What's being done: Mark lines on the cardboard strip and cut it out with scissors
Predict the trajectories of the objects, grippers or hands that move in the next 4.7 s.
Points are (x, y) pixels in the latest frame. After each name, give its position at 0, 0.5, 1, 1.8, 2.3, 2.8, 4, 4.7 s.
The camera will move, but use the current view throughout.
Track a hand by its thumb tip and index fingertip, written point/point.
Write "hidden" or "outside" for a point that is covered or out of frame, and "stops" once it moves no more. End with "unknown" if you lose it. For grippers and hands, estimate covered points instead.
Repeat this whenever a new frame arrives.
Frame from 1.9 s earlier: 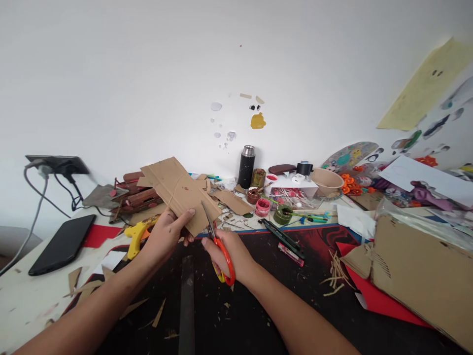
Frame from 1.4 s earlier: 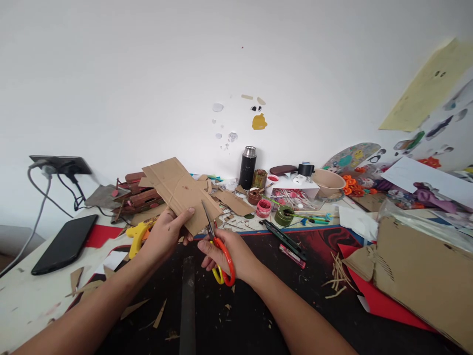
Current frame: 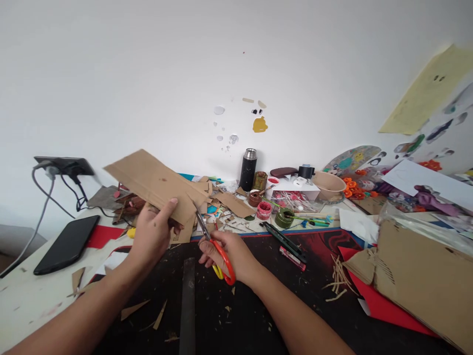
rectangular brown cardboard piece with slits: (159, 184) (145, 179) (159, 183) (168, 185) (170, 186) (167, 183) (172, 187) (179, 192)
right hand: (195, 246)/(198, 249) (192, 251)/(196, 249) (192, 251)/(196, 248) (196, 247)/(198, 245) (192, 248)/(197, 249) (194, 245)/(198, 248) (200, 243)/(197, 246) (201, 235)/(205, 248)

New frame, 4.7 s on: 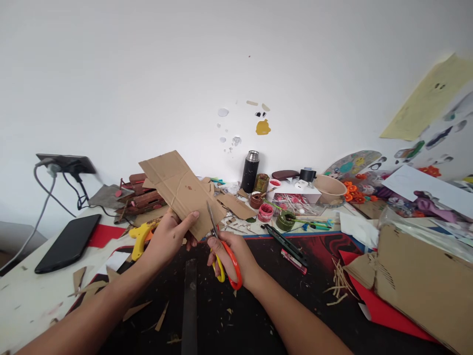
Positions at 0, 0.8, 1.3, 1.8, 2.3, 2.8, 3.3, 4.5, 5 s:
rectangular brown cardboard piece with slits: (183, 193) (184, 197) (184, 198) (185, 198) (186, 199) (185, 196) (118, 172) (211, 197) (209, 201)
scissors with red and yellow handles: (220, 244) (222, 245) (222, 245) (221, 246) (220, 247) (219, 246) (212, 247) (237, 227) (236, 228)
left hand: (205, 211)/(196, 220) (207, 212)/(199, 221) (206, 212)/(199, 219) (206, 212)/(198, 217) (207, 213)/(198, 217) (205, 211)/(196, 216) (164, 186)/(151, 185) unknown

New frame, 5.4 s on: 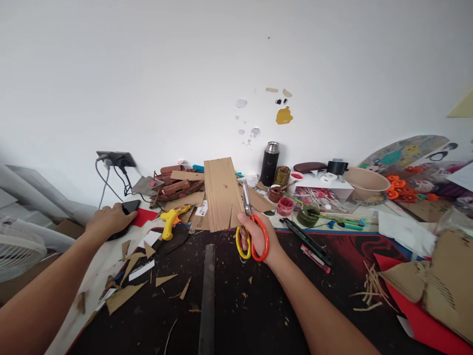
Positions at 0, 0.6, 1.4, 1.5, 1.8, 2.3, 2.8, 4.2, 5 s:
rectangular brown cardboard piece with slits: (222, 194) (220, 198) (219, 201) (219, 202) (218, 200) (233, 185) (233, 179) (237, 187) (203, 157)
left hand: (140, 210)/(120, 210) (140, 210)/(123, 208) (116, 208)/(120, 210) (118, 203)/(120, 202) (151, 187)/(156, 183) (229, 196)/(236, 195) (232, 196)/(233, 187) (232, 197)/(233, 197) (204, 172)/(204, 177)
right hand: (236, 212)/(244, 223) (232, 216)/(242, 226) (229, 219)/(241, 227) (229, 219)/(240, 227) (230, 217)/(241, 227) (240, 208)/(251, 222) (237, 210)/(248, 224) (241, 207)/(248, 219) (233, 212)/(233, 223)

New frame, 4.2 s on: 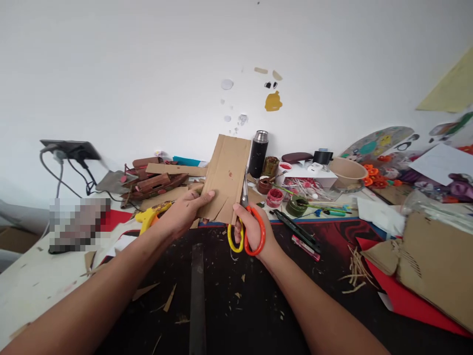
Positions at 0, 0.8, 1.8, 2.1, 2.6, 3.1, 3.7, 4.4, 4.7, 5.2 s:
rectangular brown cardboard piece with slits: (225, 179) (184, 146) (185, 133) (191, 136) (191, 140) (204, 149) stops
scissors with red and yellow handles: (245, 211) (235, 219) (224, 228) stops
left hand: (220, 192)/(221, 191) (186, 163)/(187, 170) (191, 169)/(182, 166) (190, 168)/(181, 165) (189, 169)/(181, 165) (199, 176)/(192, 172) (202, 177)/(194, 173) (195, 172)/(189, 171) (200, 175)/(193, 174) (201, 175)/(194, 174)
right hand: (231, 202)/(238, 214) (223, 208)/(222, 220) (211, 223)/(205, 230) (210, 227)/(204, 229) (210, 228)/(203, 228) (211, 226)/(207, 228) (211, 226)/(206, 227) (211, 225)/(206, 232) (212, 221)/(211, 232) (211, 222)/(211, 235)

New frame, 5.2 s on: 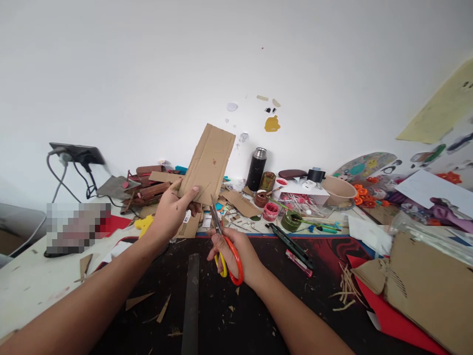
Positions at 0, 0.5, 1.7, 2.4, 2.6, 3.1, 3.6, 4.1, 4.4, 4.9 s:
right hand: (210, 233)/(208, 246) (208, 233)/(205, 242) (209, 232)/(205, 240) (208, 232)/(204, 239) (208, 232)/(203, 239) stops

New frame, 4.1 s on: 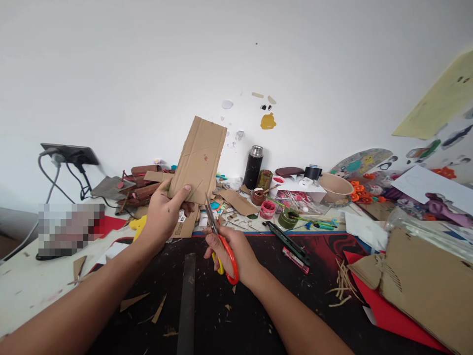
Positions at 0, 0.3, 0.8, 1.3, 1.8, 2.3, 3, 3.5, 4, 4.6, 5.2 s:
right hand: (204, 233)/(200, 235) (203, 234)/(201, 235) (205, 233)/(201, 235) (205, 233)/(201, 234) (205, 232)/(201, 234) (204, 232)/(201, 234) (205, 232)/(202, 236) (201, 233)/(209, 246) (202, 231)/(211, 247) stops

